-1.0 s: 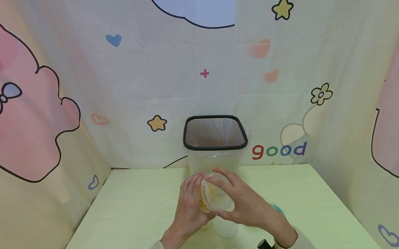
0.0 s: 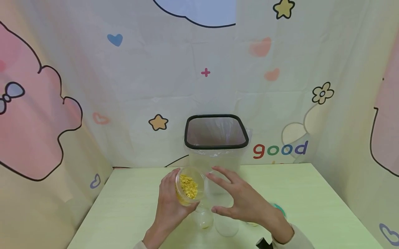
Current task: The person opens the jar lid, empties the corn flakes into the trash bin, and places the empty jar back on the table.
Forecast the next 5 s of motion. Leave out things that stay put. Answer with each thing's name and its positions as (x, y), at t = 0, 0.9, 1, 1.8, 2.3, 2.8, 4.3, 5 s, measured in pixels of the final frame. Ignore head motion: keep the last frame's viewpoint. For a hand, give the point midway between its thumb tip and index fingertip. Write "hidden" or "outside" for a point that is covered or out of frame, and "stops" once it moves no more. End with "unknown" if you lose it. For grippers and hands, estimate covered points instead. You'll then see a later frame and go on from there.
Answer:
clear plastic corn flakes jar: (188, 187) (165, 187) (163, 187) (142, 188) (138, 188) stops
clear round plastic lid: (219, 190) (199, 198) (196, 199) (181, 209) (174, 215) (173, 217) (175, 226) (180, 226)
left hand: (191, 182) (169, 183) (166, 183) (148, 185) (143, 185) stops
right hand: (210, 188) (191, 196) (189, 198) (176, 209) (169, 215) (167, 216) (169, 222) (175, 223)

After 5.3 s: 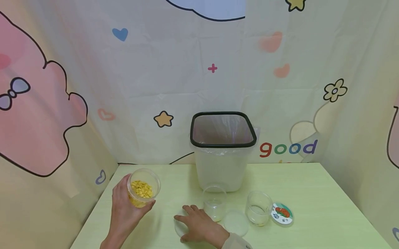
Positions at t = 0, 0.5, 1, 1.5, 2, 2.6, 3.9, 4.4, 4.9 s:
clear plastic corn flakes jar: (143, 188) (144, 188) (146, 186) (148, 180) (151, 173) (161, 167) (184, 146) (190, 137) (195, 129)
left hand: (148, 185) (148, 186) (150, 182) (152, 177) (156, 171) (166, 165) (186, 144) (192, 136) (197, 128)
right hand: (180, 223) (179, 222) (176, 216) (177, 211) (184, 204) (197, 192) (234, 154) (242, 140) (246, 128)

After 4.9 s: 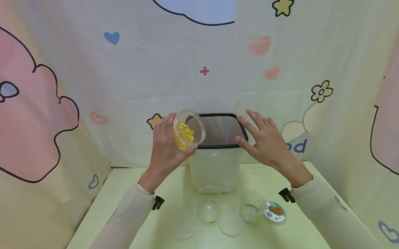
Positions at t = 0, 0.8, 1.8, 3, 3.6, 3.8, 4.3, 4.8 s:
clear plastic corn flakes jar: (188, 131) (192, 124) (194, 119) (200, 117) (199, 115) stops
left hand: (189, 130) (193, 123) (195, 119) (201, 118) (202, 115) stops
right hand: (237, 128) (239, 118) (237, 122) (241, 126) stops

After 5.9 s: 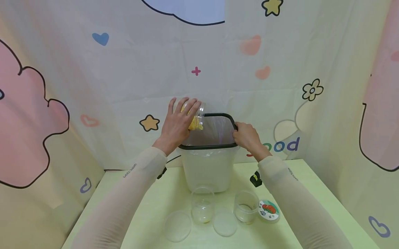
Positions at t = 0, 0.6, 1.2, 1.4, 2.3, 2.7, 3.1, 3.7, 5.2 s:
left hand: (196, 115) (197, 115) (197, 116) (198, 117) (197, 118) (197, 119) (198, 119) (198, 119) (199, 123)

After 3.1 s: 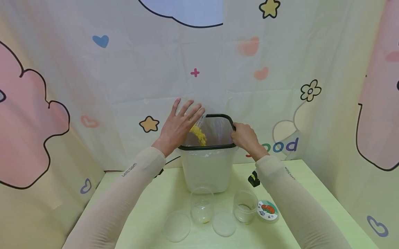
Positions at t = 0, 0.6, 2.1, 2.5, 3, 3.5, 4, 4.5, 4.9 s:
clear plastic corn flakes jar: (190, 116) (192, 116) (195, 117) (196, 117) (197, 119) (197, 120) (195, 113) (193, 106) (196, 120)
left hand: (197, 120) (197, 119) (198, 124) (198, 125) stops

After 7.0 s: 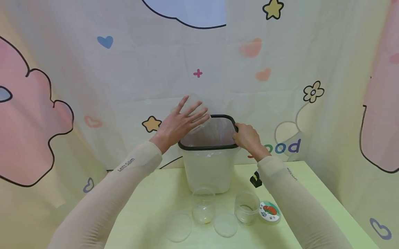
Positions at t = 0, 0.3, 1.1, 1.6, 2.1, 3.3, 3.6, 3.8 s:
clear plastic corn flakes jar: (192, 114) (190, 113) (186, 115) (184, 116) (178, 119) (161, 139) (158, 148) (159, 154)
left hand: (195, 124) (194, 122) (185, 114) (182, 117) (178, 120) (164, 138) (160, 147) (162, 153)
right hand: (235, 128) (235, 128) (234, 127) (231, 125) (228, 124) (223, 144) unknown

